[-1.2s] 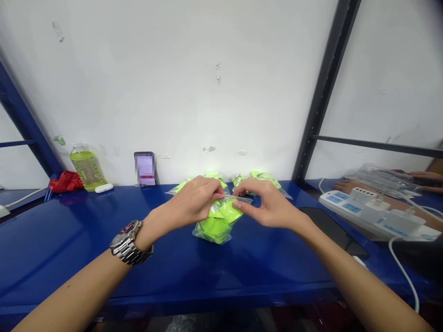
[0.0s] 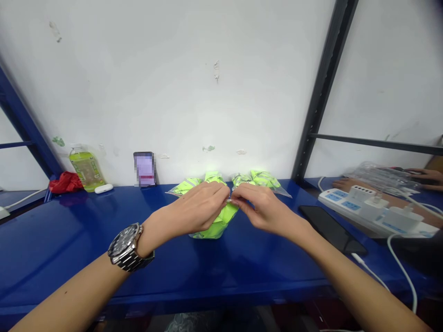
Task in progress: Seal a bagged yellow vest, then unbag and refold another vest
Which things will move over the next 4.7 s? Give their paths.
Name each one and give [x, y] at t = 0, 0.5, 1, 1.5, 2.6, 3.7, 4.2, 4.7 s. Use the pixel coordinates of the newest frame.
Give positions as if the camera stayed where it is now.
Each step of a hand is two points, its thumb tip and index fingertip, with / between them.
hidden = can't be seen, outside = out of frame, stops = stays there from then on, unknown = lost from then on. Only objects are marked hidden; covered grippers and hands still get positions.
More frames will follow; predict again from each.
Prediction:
yellow vest in zip bag: [216, 221] [217, 223] [212, 223] [212, 216] hidden [162, 186] stops
clear zip bag: [184, 187] [184, 187] [184, 187] [184, 187] [184, 187] [187, 186] [191, 195] [199, 199]
yellow reflective strap vest: [186, 186] [186, 186] [186, 186] [186, 186] [186, 186] [188, 185] [195, 192] [199, 195]
left hand: [225, 202]/[222, 209] [225, 201]/[227, 207] [208, 206]/[219, 210] [210, 199]/[215, 205] unknown
right hand: [236, 202]/[234, 207] [236, 203]/[234, 208] [230, 209]/[231, 213] [233, 204]/[233, 210] [233, 212]/[232, 220] [217, 229]/[215, 234] [211, 195]/[214, 205] [210, 209]/[214, 218]

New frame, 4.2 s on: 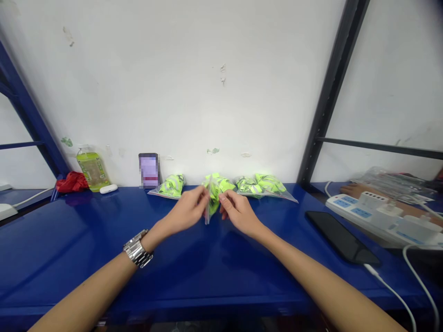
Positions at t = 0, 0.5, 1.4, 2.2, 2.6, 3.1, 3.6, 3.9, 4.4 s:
clear zip bag: [212, 201] [215, 204] [214, 207] [214, 208] [216, 210] [216, 213] [220, 214] [210, 208] [209, 214]
yellow reflective strap vest: [214, 197] [215, 199] [214, 201] [214, 204] [215, 206] [214, 209] [218, 212] [207, 206] [206, 212]
left hand: [210, 194]/[207, 201] [218, 215]/[213, 222] [218, 214]/[215, 224] [205, 210]/[202, 216] [210, 213]/[206, 220] [207, 209]/[207, 214] [198, 193]/[202, 199] [185, 188]/[189, 193] [185, 189]/[189, 197]
right hand: [218, 199]/[221, 209] [218, 212]/[221, 222] [223, 215]/[222, 223] [227, 213]/[232, 220] [231, 209]/[236, 218] [231, 208]/[242, 214] [234, 200]/[237, 208] [227, 202]/[225, 201] [225, 224]/[221, 209]

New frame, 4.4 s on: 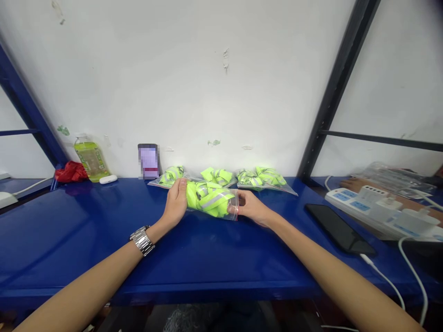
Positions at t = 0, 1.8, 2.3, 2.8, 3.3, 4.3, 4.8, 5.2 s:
clear zip bag: [212, 200] [206, 190] [201, 191] [191, 209] [200, 226] [196, 179] stops
yellow reflective strap vest: [209, 199] [231, 188] [240, 192] [248, 196] [242, 203] [251, 207] stops
left hand: [186, 179]/[189, 187] [182, 174]/[183, 178] [178, 173]/[175, 178] [184, 190]/[178, 186] [211, 240]/[220, 227] [202, 187]/[205, 177] [204, 186]/[203, 181] [213, 180]/[209, 182]
right hand: [226, 213]/[222, 199] [253, 187]/[252, 181] unknown

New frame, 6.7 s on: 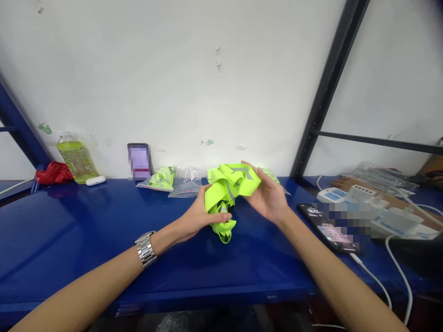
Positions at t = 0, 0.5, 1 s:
yellow reflective strap vest: [227, 194] [220, 202] [214, 198]
left hand: [229, 217]/[217, 184] [214, 192]/[224, 193] [210, 185]/[218, 190]
right hand: [258, 167]/[242, 163] [242, 181]/[246, 172] [230, 205]/[215, 190]

